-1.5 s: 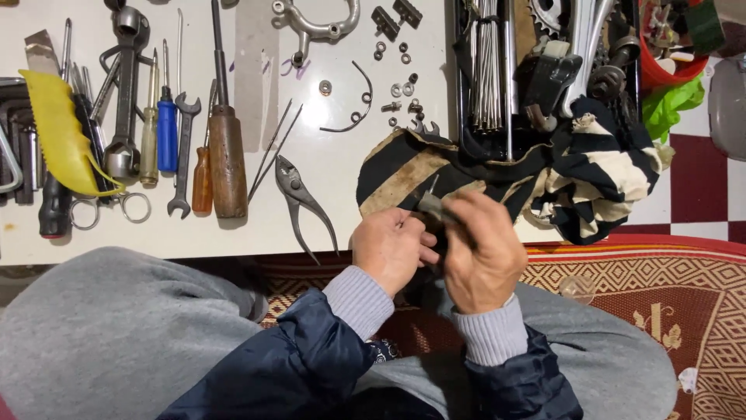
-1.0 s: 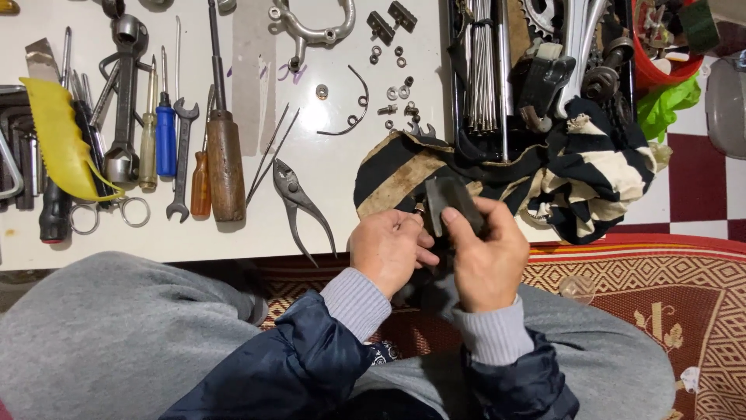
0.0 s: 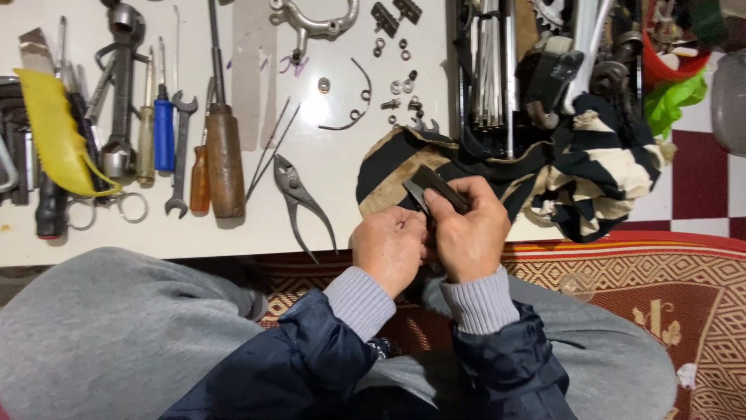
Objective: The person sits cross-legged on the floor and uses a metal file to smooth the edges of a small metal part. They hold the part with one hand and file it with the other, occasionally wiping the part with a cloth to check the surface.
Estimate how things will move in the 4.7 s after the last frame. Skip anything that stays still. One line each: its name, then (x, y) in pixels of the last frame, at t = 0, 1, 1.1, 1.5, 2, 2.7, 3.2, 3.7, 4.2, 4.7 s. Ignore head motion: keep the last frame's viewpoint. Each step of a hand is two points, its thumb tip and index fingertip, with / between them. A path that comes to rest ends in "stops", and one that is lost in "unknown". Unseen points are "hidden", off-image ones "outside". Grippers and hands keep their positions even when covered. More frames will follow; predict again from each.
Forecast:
folded gray sandpaper: (432, 189) (439, 195) (437, 193) (439, 186) (438, 193) (471, 172) stops
black and beige striped cloth: (492, 174) (492, 174) (492, 174) (492, 174) (492, 174) (492, 174) (500, 191) (516, 194) (508, 185) (505, 186)
left hand: (413, 219)/(423, 226) (416, 221)/(426, 230) (415, 220)/(422, 231) (417, 222)/(428, 232) (414, 217)/(428, 234) (412, 216)/(419, 222) (412, 213)/(407, 211) (425, 222)/(414, 214) (423, 229)/(430, 222) (423, 228)/(431, 227)
right hand: (436, 190)/(446, 190) (444, 197)/(455, 198) (435, 196)/(449, 194) (439, 193)/(451, 190) (441, 195)/(454, 193) (482, 203)/(521, 185) (437, 251)/(448, 247) (457, 236)/(457, 225) (439, 221)/(446, 211) (444, 223)/(453, 223)

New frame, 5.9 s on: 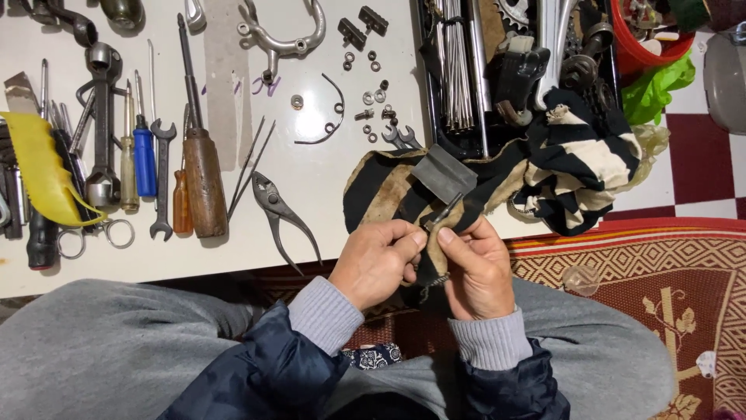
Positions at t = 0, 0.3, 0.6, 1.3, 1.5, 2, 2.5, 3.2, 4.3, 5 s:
small metal bolt: (442, 215) (438, 214) (438, 218) (448, 220) (444, 217) (422, 215) (406, 209) hidden (433, 231) (436, 234)
black and beige striped cloth: (486, 187) (484, 187) (483, 186) (483, 187) (484, 187) (482, 188) (477, 198) (472, 199) (476, 197) (479, 197)
left hand: (418, 238)/(428, 246) (416, 239)/(423, 241) (420, 237)/(428, 249) (424, 244)/(434, 253) (424, 239)/(429, 245) (404, 235)/(417, 244) (389, 234)/(401, 246) (398, 243)/(411, 260) (411, 246)/(419, 271) (410, 252)/(423, 265)
right hand: (443, 230)/(453, 223) (439, 228)/(451, 227) (447, 231)/(456, 226) (448, 234)/(457, 226) (448, 230)/(457, 222) (463, 228)/(468, 213) (452, 266)/(433, 253) (419, 256)/(424, 249) (422, 254)/(427, 251) (432, 256)/(439, 256)

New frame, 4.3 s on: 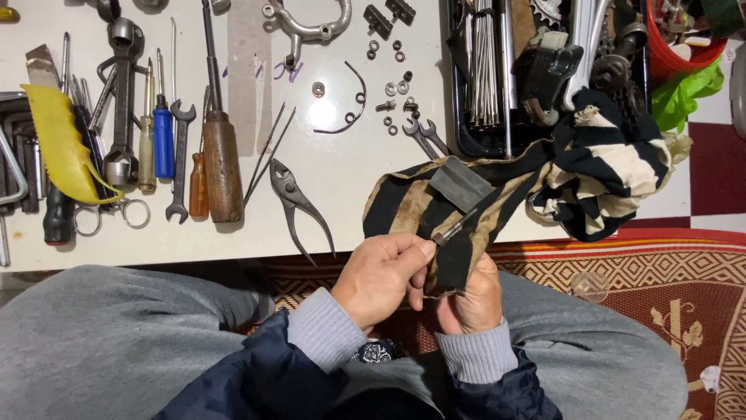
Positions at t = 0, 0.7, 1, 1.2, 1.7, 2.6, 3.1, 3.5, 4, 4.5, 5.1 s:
small metal bolt: (451, 231) (454, 233) (453, 232) (450, 230) (451, 228) (460, 235) (453, 231) (454, 228) (407, 197) (441, 228) (435, 231)
left hand: (427, 244)/(435, 270) (427, 250)/(439, 265) (428, 250)/(430, 277) (425, 243)/(431, 262) (426, 243)/(433, 263) (436, 249)/(443, 268) (429, 247)/(438, 268) (434, 244)/(442, 265) (384, 216)/(394, 231) (418, 252)/(429, 262) (419, 252)/(429, 254)
right hand: (438, 253)/(443, 251) (447, 256)/(455, 257) (444, 264)/(448, 262) (447, 255)/(452, 254) (452, 252)/(458, 249) (459, 255)/(464, 254) (456, 260)/(460, 260) (470, 253)/(469, 255) (492, 248)/(478, 243) (473, 246)/(454, 247) (447, 252)/(442, 239)

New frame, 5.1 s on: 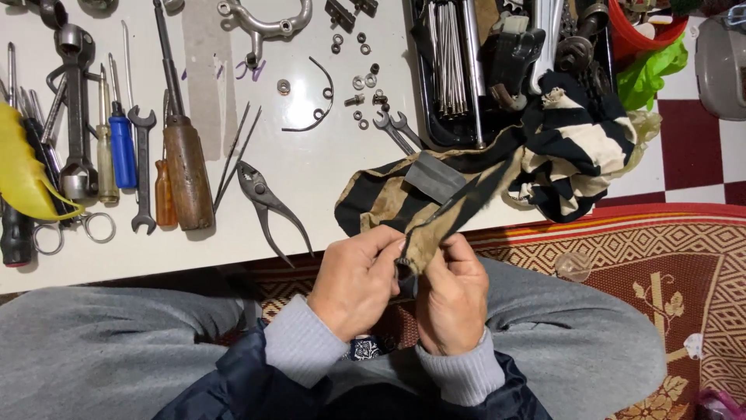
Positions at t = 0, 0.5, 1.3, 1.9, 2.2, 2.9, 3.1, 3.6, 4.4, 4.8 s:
small metal bolt: (414, 228) (420, 220) (419, 222) (429, 225) (423, 228) (422, 222) stops
right hand: (428, 247)/(422, 234) (438, 238)/(435, 224) (437, 238)/(436, 228) (433, 243)/(434, 233) (419, 244)/(424, 246) (422, 242)/(431, 238) (436, 247)/(436, 235) (421, 247)/(434, 248) (427, 246)/(437, 235) (428, 246)/(439, 239)

